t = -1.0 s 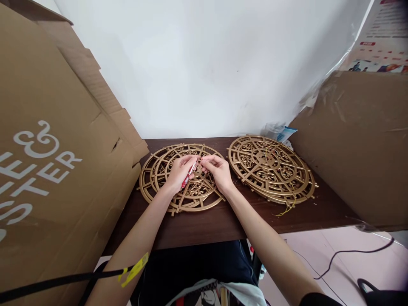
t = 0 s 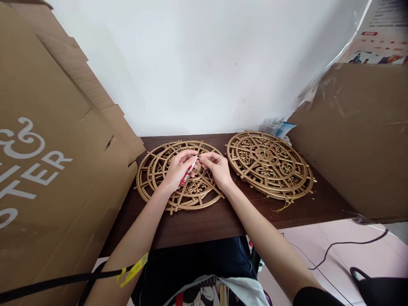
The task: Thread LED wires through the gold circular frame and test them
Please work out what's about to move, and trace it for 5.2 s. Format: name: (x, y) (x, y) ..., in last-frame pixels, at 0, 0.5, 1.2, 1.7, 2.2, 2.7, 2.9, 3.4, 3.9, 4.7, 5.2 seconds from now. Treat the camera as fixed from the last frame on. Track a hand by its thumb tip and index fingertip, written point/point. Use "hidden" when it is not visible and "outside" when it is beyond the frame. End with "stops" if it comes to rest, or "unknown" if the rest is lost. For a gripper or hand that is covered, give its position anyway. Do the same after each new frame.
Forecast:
red AA battery pair: (188, 172) (188, 168) (193, 162) (193, 161) (193, 162) (193, 163) (193, 163) (193, 163) (194, 163) (191, 164) (182, 165)
thin LED wire: (199, 157) (194, 156) (197, 156) (197, 155) (197, 156) (197, 156) (197, 156) (198, 156) (198, 156) (198, 155) (185, 178)
left hand: (199, 159)/(199, 154) (195, 155)/(194, 153) (197, 156)/(197, 155) (197, 156)/(198, 153) (197, 156)/(198, 154) (197, 157)/(200, 155) (197, 156)/(200, 156) (197, 155)/(198, 155) (197, 156)/(198, 155) (196, 155)/(197, 154) (185, 150)/(184, 149)
right hand: (199, 158)/(200, 158) (195, 157)/(195, 156) (198, 157)/(198, 156) (197, 157)/(198, 157) (197, 157)/(197, 157) (198, 157)/(198, 157) (197, 157)/(198, 157) (198, 156)/(199, 154) (197, 156)/(198, 157) (199, 155)/(199, 156) (187, 181)/(185, 183)

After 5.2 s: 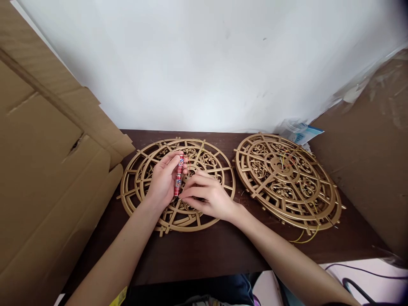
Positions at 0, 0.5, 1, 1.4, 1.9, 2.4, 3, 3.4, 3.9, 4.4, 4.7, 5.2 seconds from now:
thin LED wire: (180, 194) (181, 194) (182, 193) (182, 193) (182, 192) (183, 191) (184, 190) (196, 174) (198, 170) (208, 163) (207, 165) (203, 162)
left hand: (184, 157)/(183, 154) (181, 156)/(181, 153) (181, 156)/(180, 154) (181, 156)/(180, 154) (181, 156)/(180, 154) (181, 154)/(181, 153) (182, 155)/(180, 154) (189, 159)/(188, 155) (193, 167)/(195, 159) (188, 167)/(184, 170) (191, 171)/(189, 173) (189, 169)/(188, 168)
right hand: (182, 200)/(180, 201) (179, 200)/(184, 199) (180, 197)/(185, 198) (181, 195)/(185, 197) (182, 195)/(186, 197) (183, 193)/(187, 195) (184, 195)/(187, 199) (198, 176)/(196, 181) (201, 170)/(198, 177) (210, 162)/(210, 161) stops

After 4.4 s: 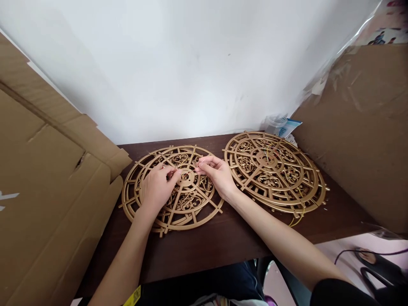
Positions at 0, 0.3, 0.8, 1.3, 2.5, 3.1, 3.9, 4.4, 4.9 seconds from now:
red AA battery pair: (170, 176) (176, 179) (171, 176) (169, 175) hidden (178, 180) stops
thin LED wire: (197, 165) (197, 166) (194, 164) (187, 160) (208, 145) (196, 166) (198, 179) (192, 171) (193, 175)
left hand: (181, 171)/(179, 174) (184, 175)/(184, 176) (183, 173)/(182, 173) (183, 171)/(183, 172) (194, 178)/(194, 182) (188, 173)/(190, 165) (201, 183)/(205, 180) (193, 174)/(195, 181) (198, 180)/(196, 190)
right hand: (198, 163)/(200, 163) (197, 164)/(200, 163) (198, 163)/(201, 162) (193, 171)/(194, 161) (209, 153)/(210, 152) (201, 159)/(196, 164) (194, 189)/(187, 193) (193, 175)/(191, 171) (192, 174)/(194, 174)

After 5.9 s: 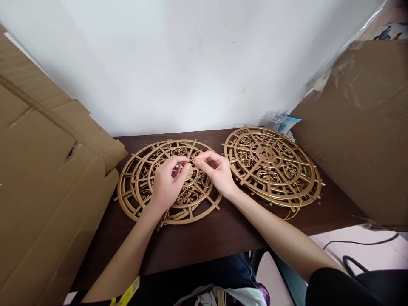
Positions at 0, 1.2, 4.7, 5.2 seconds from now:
left hand: (190, 165)/(191, 163) (188, 164)/(190, 162) (195, 170)/(195, 172) (188, 166)/(192, 167)

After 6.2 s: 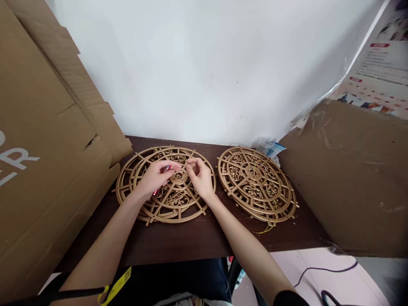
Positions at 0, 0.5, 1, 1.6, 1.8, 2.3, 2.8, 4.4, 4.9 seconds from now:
red AA battery pair: (162, 180) (173, 176) hidden hidden hidden hidden hidden (167, 169) (169, 171)
thin LED wire: (184, 166) (185, 169) (186, 168) (191, 168) (192, 168) (190, 170) (190, 170) (203, 172) (189, 174)
left hand: (177, 171)/(183, 166) (181, 177)/(183, 173) (179, 175)/(182, 173) (178, 175)/(179, 178) (179, 176)/(178, 178) (179, 176)/(179, 178) (179, 177)/(180, 178) (177, 170)/(177, 171) unknown
right hand: (188, 166)/(187, 163) (188, 165)/(186, 169) (191, 160)/(185, 170) (200, 160)/(190, 170) (199, 160)/(192, 170) (196, 162)/(190, 173) (194, 164)/(189, 175) (196, 170)/(195, 164) (179, 177)/(179, 174)

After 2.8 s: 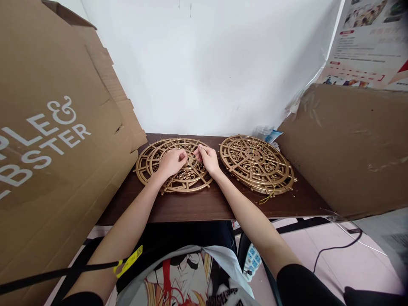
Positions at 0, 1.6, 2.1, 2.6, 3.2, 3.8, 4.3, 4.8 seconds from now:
thin LED wire: (195, 151) (206, 153) (195, 156) (196, 157) (197, 157) (197, 156) (196, 155) (198, 159)
right hand: (198, 144)/(194, 156) (200, 153)/(199, 147) (186, 159)/(186, 157) (187, 155)/(186, 158) (188, 155)/(185, 159) (189, 155)/(187, 158) (188, 156)/(187, 155) (189, 158)/(188, 160)

